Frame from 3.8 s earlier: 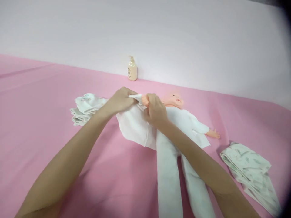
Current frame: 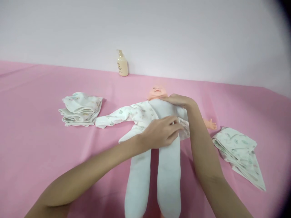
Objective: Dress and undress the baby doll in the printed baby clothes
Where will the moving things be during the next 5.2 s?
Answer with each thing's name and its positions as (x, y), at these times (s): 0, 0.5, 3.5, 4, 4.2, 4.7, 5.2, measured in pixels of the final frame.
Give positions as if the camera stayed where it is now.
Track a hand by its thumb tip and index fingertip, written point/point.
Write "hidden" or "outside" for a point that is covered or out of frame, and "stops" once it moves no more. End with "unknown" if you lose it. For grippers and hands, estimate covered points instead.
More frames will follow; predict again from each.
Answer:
baby doll with white cloth body: (161, 114) (163, 131) (159, 130) (150, 133) (147, 135) (146, 133) (145, 133)
printed long-sleeved baby shirt: (140, 114) (142, 111) hidden (182, 116) (180, 118) stops
left hand: (179, 131)/(182, 132) (178, 99)/(179, 92) (192, 102)/(188, 89) (184, 105)/(188, 93) (181, 108)/(186, 96) (178, 106)/(182, 97) unknown
right hand: (160, 98)/(166, 105) (171, 98)/(167, 98) unknown

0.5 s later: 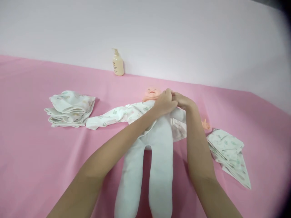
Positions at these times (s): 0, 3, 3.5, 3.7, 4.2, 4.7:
baby doll with white cloth body: (157, 133) (153, 132) (144, 135) (141, 137) (140, 135) (139, 135)
printed long-sleeved baby shirt: (136, 113) hidden (176, 118) (175, 120) stops
left hand: (173, 102)/(174, 95) (185, 104)/(182, 91) (178, 107)/(182, 95) (176, 111)/(181, 99) (173, 108)/(177, 99) unknown

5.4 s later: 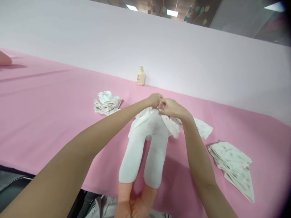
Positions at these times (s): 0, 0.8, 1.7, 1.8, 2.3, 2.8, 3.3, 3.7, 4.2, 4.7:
printed long-sleeved baby shirt: (166, 122) (161, 124) (165, 122) (164, 123) (163, 122) (162, 123) (173, 118) (176, 127) stops
left hand: (161, 106)/(164, 105) (154, 101)/(152, 105) (156, 106)/(160, 107) (156, 105)/(159, 107) (157, 103)/(158, 101) (154, 104)/(158, 103) (144, 97)/(145, 92) (155, 113)/(156, 109) (136, 125)/(137, 122) (134, 130)/(136, 128)
right hand: (160, 114)/(159, 110) (157, 105)/(156, 102) (164, 104)/(161, 102) (163, 103)/(161, 100) (160, 102)/(157, 99) (161, 102)/(155, 99) (176, 100)/(173, 95) (164, 116)/(165, 113) (181, 143)/(178, 139) (208, 156)/(213, 150)

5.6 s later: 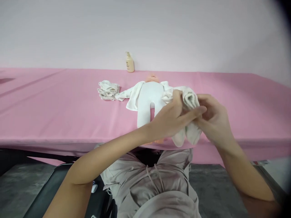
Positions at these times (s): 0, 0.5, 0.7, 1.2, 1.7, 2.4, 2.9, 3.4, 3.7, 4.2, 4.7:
printed baby pants: (187, 115) (201, 141) (204, 142) (203, 141) (173, 86) (155, 117) (156, 116) (157, 114) (155, 113) (155, 112) (155, 109)
left hand: (207, 108)/(191, 105) (220, 146)/(206, 139) (211, 149)/(211, 137) (189, 118)/(196, 119) (143, 37)/(144, 34) (147, 91)/(148, 89) (147, 92)/(150, 92) (149, 96)/(149, 96) (143, 85)/(149, 87) (146, 95)/(147, 95) (148, 96)/(151, 96)
right hand: (188, 113)/(188, 100) (208, 147)/(210, 139) (207, 150)/(210, 142) (224, 143)/(229, 133) unknown

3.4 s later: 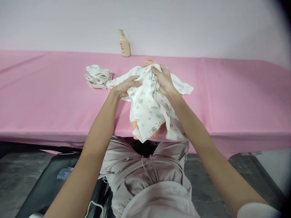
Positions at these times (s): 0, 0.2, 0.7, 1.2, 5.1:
printed baby pants: (152, 104) (151, 104) (150, 103) (150, 98) (164, 69)
left hand: (144, 84)/(144, 83) (136, 69)/(144, 72) (139, 81)/(141, 82) (142, 83)/(146, 84) (131, 83)/(135, 79)
right hand: (149, 65)/(149, 69) (140, 86)/(141, 84) (141, 76)/(141, 78) (145, 75)/(143, 78) (161, 33)/(162, 33)

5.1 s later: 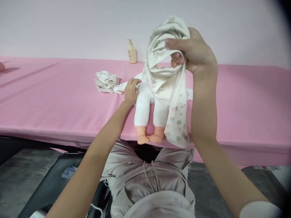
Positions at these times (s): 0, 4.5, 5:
printed baby pants: (168, 76) hidden (152, 113)
right hand: (166, 43)/(167, 44) (130, 94)/(124, 90) (151, 98)/(147, 99)

